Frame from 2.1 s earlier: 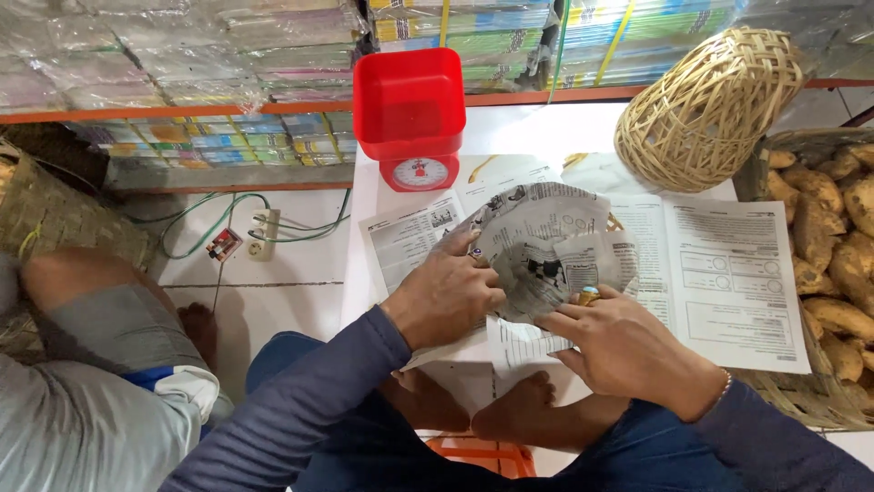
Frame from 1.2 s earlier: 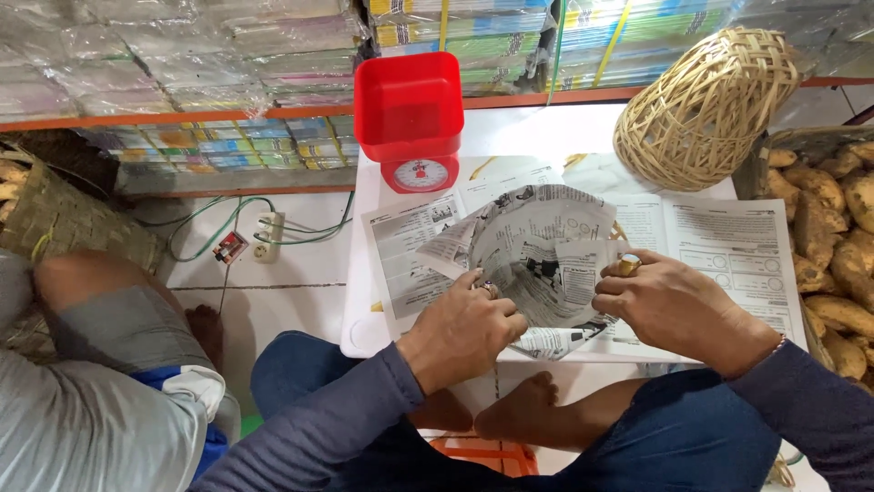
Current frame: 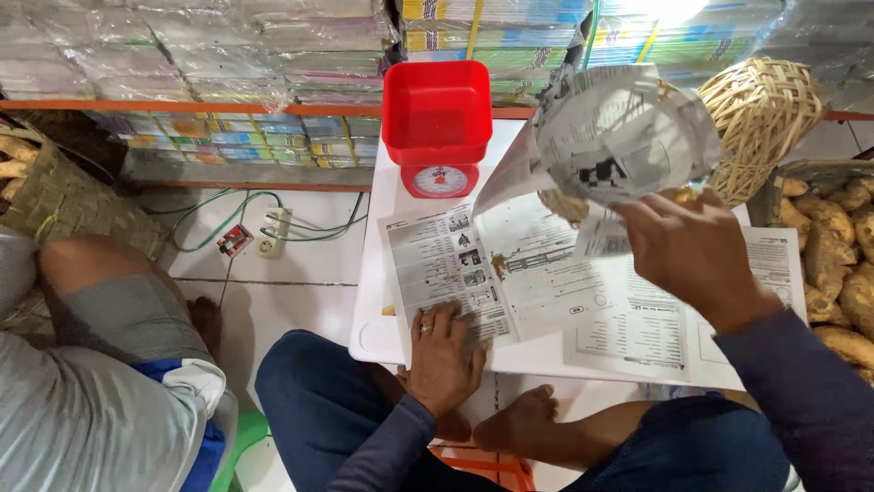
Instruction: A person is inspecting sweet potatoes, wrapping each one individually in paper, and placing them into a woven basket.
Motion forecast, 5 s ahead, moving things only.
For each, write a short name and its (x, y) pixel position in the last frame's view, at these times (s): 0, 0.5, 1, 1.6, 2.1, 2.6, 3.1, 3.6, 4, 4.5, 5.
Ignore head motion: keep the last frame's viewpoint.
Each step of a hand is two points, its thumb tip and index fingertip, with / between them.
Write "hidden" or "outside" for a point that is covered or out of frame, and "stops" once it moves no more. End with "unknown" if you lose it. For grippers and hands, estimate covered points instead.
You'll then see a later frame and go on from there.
paper-lined woven basket: (612, 150) (578, 112) (587, 117) (584, 117) (583, 130) stops
printed paper sheet with pictures: (497, 271) (498, 270) (498, 273) (493, 279) (491, 281) (482, 287) (482, 286) stops
left hand: (484, 345)/(474, 316) (480, 349)/(476, 321) (463, 360)/(467, 335) (468, 365)/(467, 332) (460, 358)/(454, 324) (472, 354)/(456, 312) (488, 355)/(470, 313) (486, 401)/(484, 383) (526, 390)/(529, 382) (662, 381)/(662, 365) (659, 381)/(654, 363)
right hand: (623, 212)/(608, 200) (601, 146)/(595, 142) (625, 148)/(620, 150) (627, 149)/(616, 124) (591, 298)/(602, 279) (608, 327)/(632, 300) (648, 316)/(679, 289) (846, 354)/(845, 354) outside outside outside

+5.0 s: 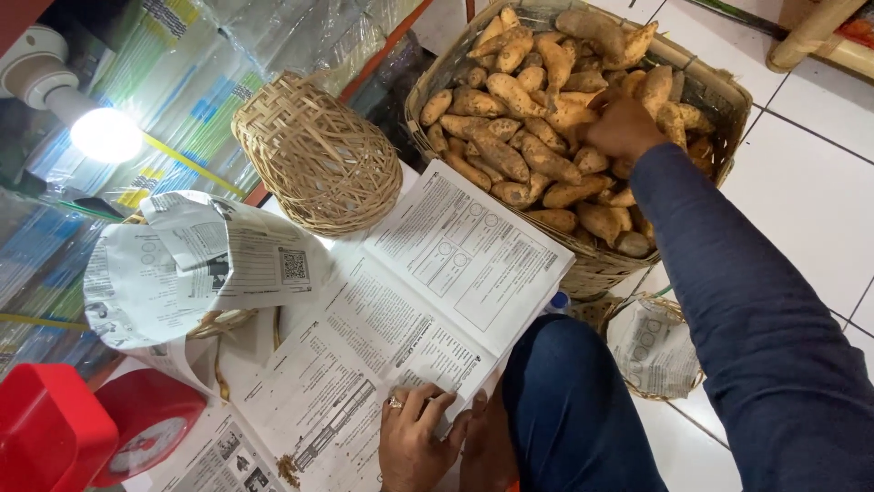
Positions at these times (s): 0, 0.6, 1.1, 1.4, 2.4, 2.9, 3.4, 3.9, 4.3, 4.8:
sweet potato: (575, 116) (571, 114) (566, 144) (576, 257) outside outside outside outside outside outside
left hand: (467, 407)/(452, 395) (471, 405)/(451, 398) (471, 429)/(455, 390) (478, 437)/(480, 404) outside outside outside outside outside outside
right hand: (572, 134)/(592, 112) (577, 139)/(581, 99) (557, 159)/(578, 126) (597, 250)/(556, 231) outside outside outside outside outside outside

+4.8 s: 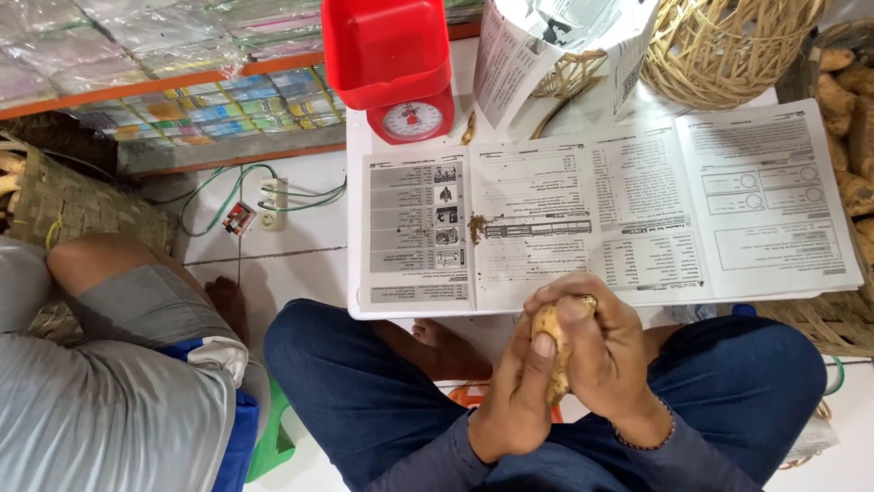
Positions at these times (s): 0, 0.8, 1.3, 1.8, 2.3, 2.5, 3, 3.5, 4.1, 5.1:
sweet potato: (556, 340) (541, 340) (541, 335) (541, 334) (541, 333) (543, 336) (543, 337) (542, 338) (541, 344) (530, 343)
left hand: (542, 334)/(563, 294) (539, 331)/(555, 298) (534, 328)/(562, 305) (556, 360)/(550, 299) (556, 359)/(550, 302) (559, 362)/(551, 301) (559, 364)/(548, 303) (569, 380)/(562, 307) (550, 377)/(566, 324) (508, 330)/(546, 326)
right hand: (567, 299)/(540, 303) (546, 320)/(513, 276) (556, 313)/(517, 274) (560, 332)/(518, 293) (563, 326)/(527, 303) (564, 339)/(522, 306) (565, 338)/(525, 309) (560, 294)/(530, 307) (574, 306)/(524, 309) (530, 329)/(500, 330)

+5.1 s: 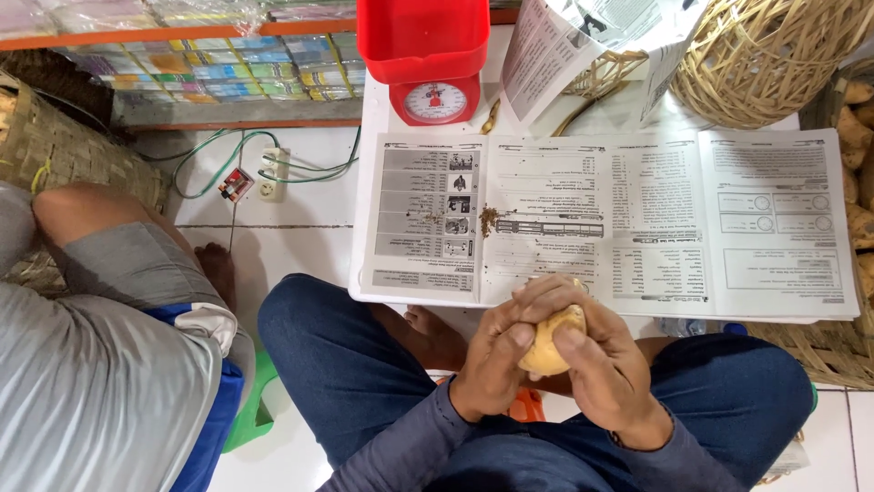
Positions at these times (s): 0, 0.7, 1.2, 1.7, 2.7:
sweet potato: (552, 342) (542, 333) (533, 340) (530, 337) (553, 343)
left hand: (528, 327)/(564, 327) (539, 333)/(559, 294) (492, 298)/(565, 340) (489, 284)/(572, 318) (515, 310)/(576, 358)
right hand: (561, 328)/(525, 326) (578, 312)/(523, 314) (531, 330)/(515, 302) (539, 314)/(512, 277) (586, 347)/(530, 300)

